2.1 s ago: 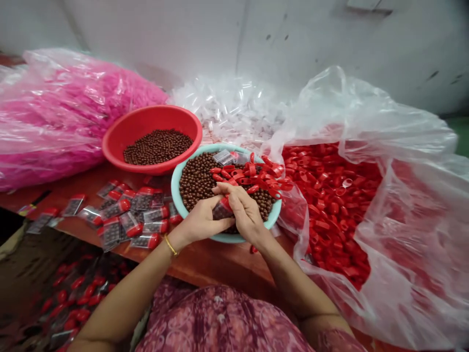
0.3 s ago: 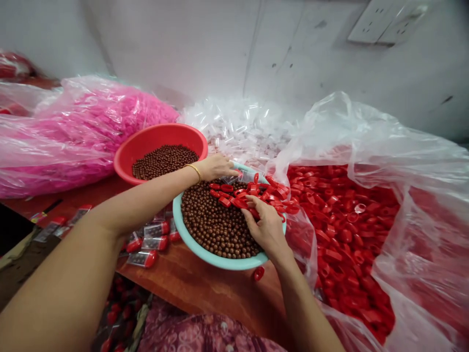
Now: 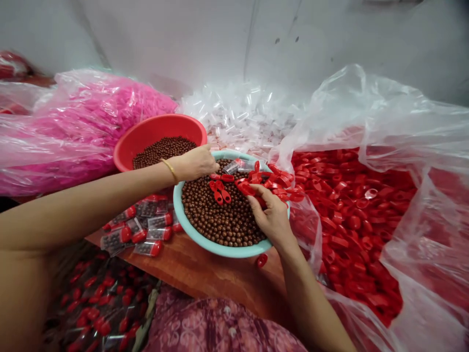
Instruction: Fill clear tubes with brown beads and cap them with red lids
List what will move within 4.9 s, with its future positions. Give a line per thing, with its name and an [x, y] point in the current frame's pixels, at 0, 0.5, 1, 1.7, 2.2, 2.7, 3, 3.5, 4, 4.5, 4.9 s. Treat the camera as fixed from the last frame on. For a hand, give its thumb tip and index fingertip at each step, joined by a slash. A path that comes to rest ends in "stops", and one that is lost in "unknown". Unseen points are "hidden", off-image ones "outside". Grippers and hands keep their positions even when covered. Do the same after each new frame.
clear plastic tube: [229, 169] [227, 179] [224, 193] [215, 205] [219, 215] [234, 232] [229, 223] hidden hidden hidden hidden
red plastic lid: [247, 190] [250, 187] [252, 189] [224, 198] [226, 212] [240, 230] [240, 217] hidden hidden hidden hidden
clear bead tube with red lid: [240, 166] [240, 166] [240, 166] [240, 166] [240, 166] [240, 166] [240, 166] [240, 166] [236, 165] [218, 180] [215, 200]
left hand: [211, 170]/[207, 174] [224, 203]/[225, 206] [233, 205]/[234, 193] [228, 215]/[224, 207] [232, 226]/[228, 219] [239, 244]/[234, 233] [237, 229]/[232, 222] [126, 226]/[119, 223] [234, 170]/[228, 168] [221, 186]/[221, 182] [212, 208]/[214, 202]
right hand: [249, 197]/[246, 186] [253, 196]/[251, 185] [253, 196]/[254, 187] [232, 210]/[220, 193] [235, 221]/[218, 213] [231, 201]/[216, 183] [255, 185]/[220, 181] [212, 205]/[213, 200] [244, 198]/[240, 196] [254, 189]/[251, 184] [255, 189]/[252, 188]

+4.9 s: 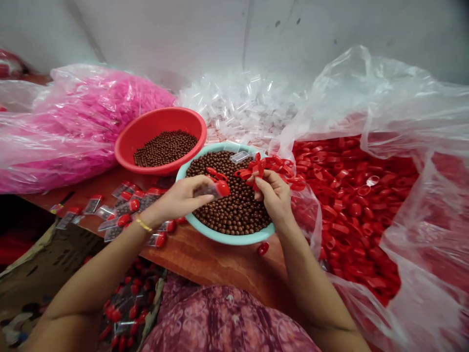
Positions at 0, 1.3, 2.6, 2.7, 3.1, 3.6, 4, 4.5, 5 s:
clear plastic tube: [240, 156] [213, 187] [227, 198] [227, 200] [218, 199] [216, 197] [216, 196] [139, 205] hidden
red plastic lid: [254, 178] [257, 180] [235, 187] [226, 183] [222, 188] [228, 192] [226, 192] [147, 193] hidden
left hand: [213, 197]/[215, 192] [209, 185]/[201, 188] [232, 207]/[234, 202] [231, 207]/[230, 207] [227, 203]/[227, 205] [228, 199]/[226, 204] [225, 197]/[219, 204] [149, 202]/[148, 198] [222, 159]/[215, 170]
right hand: [255, 178]/[252, 177] [262, 175]/[259, 173] [234, 184]/[229, 185] [229, 186]/[223, 192] [227, 204]/[217, 181] [220, 185]/[224, 179] [212, 209]/[222, 193] [220, 177]/[221, 172] [241, 190]/[239, 189]

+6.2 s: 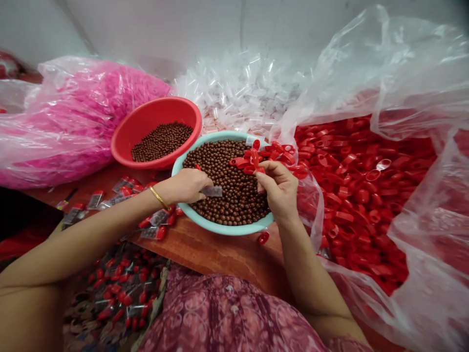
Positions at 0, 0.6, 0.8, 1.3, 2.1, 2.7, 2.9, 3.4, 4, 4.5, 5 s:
clear plastic tube: [213, 192] [228, 185] [234, 183] [226, 187] [229, 181] [227, 194] [222, 192] [220, 191] [220, 192] [217, 195] [222, 202]
red plastic lid: [256, 170] [256, 169] [256, 169] [243, 171] [249, 169] [227, 175] [221, 177] [241, 176] [222, 181] [221, 189] [226, 200]
left hand: [208, 196]/[212, 190] [228, 189]/[228, 192] [235, 189]/[237, 188] [230, 195]/[234, 189] [233, 190]/[239, 183] [230, 202]/[235, 194] [228, 201]/[233, 193] [227, 198]/[226, 194] [227, 199]/[230, 190] [230, 202]/[223, 201] [226, 212]/[221, 211]
right hand: [257, 173]/[258, 168] [257, 172]/[257, 167] [257, 171]/[258, 167] [242, 175]/[241, 168] [248, 172]/[250, 166] [231, 185]/[231, 178] [226, 187]/[226, 180] [238, 180]/[235, 174] [223, 184]/[216, 176] [222, 198]/[212, 181] [208, 159]/[194, 159]

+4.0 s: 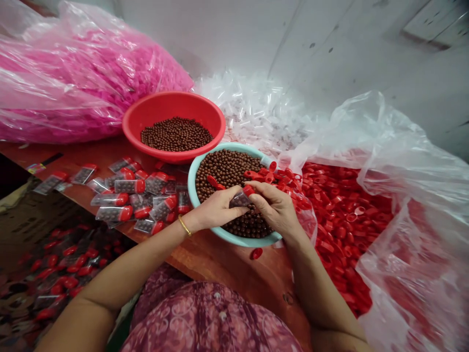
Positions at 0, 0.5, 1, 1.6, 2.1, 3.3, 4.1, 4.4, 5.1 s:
clear plastic tube: [240, 200] [238, 202] [240, 211] [142, 193] hidden hidden hidden hidden hidden
red plastic lid: [249, 191] [246, 198] [249, 210] [147, 185] hidden hidden hidden hidden hidden
clear plastic tube: hidden hidden hidden hidden hidden [220, 183] [237, 187] [243, 189] [240, 194]
red plastic lid: [215, 183] [215, 183] [215, 183] [215, 183] [235, 186] [267, 191] [269, 181] [272, 180] [263, 182]
left hand: [248, 209]/[249, 201] [252, 213]/[243, 210] [243, 222]/[237, 219] [156, 193]/[151, 192] [225, 162]/[226, 161] [221, 176]/[227, 177] [233, 195]/[229, 198] [243, 196]/[246, 193] [249, 205]/[246, 198]
right hand: [251, 194]/[242, 184] [248, 207]/[237, 188] [247, 167]/[221, 162] [241, 188]/[237, 185] [237, 192]/[234, 189] [255, 191]/[259, 195] [267, 186]/[270, 187] [275, 186]/[280, 180] [265, 188]/[257, 176]

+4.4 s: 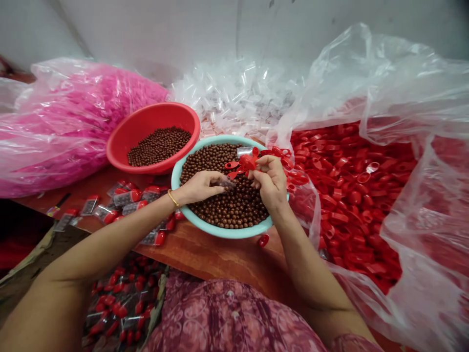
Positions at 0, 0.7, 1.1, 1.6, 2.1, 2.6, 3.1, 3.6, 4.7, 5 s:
clear plastic tube: [226, 183] [219, 189] [217, 188] [212, 191] [212, 192] [215, 195] [218, 203] [146, 198] hidden hidden
red plastic lid: [248, 166] [235, 171] [230, 173] [211, 181] [214, 188] [217, 190] [218, 201] [151, 189] hidden hidden
left hand: [226, 189]/[231, 186] [228, 198]/[227, 191] [223, 197]/[221, 193] [225, 196]/[222, 191] [222, 201]/[218, 198] [223, 207]/[218, 203] [219, 215]/[216, 212] [155, 198]/[148, 194] [197, 180]/[197, 187] [210, 192]/[218, 193]
right hand: [253, 171]/[256, 163] [237, 177]/[230, 166] [233, 182]/[224, 171] [231, 191]/[209, 178] [229, 194]/[207, 181] [226, 192]/[215, 179] [200, 170]/[185, 167] [257, 177]/[237, 182] [252, 181]/[236, 186] [233, 181]/[231, 176]

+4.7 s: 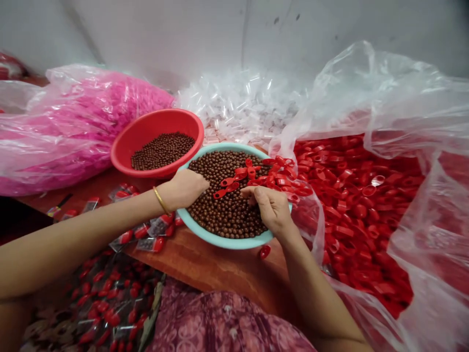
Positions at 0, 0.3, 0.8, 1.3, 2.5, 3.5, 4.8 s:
clear plastic tube: hidden hidden [218, 188] [216, 194] [209, 189] [209, 195] [209, 201]
red plastic lid: [226, 191] [231, 187] [238, 173] [219, 184] [230, 176] [208, 187] [207, 200]
left hand: [199, 187]/[199, 193] [212, 199]/[219, 200] [223, 197]/[222, 185] [226, 203]/[226, 198] [210, 201]/[218, 191] [222, 205]/[223, 192] [216, 209]/[209, 211]
right hand: [255, 191]/[239, 194] [236, 189]/[233, 184] [243, 179]/[241, 177] [233, 190]/[220, 180] [230, 181]/[232, 184] [223, 192]/[212, 182] [221, 209]/[207, 195]

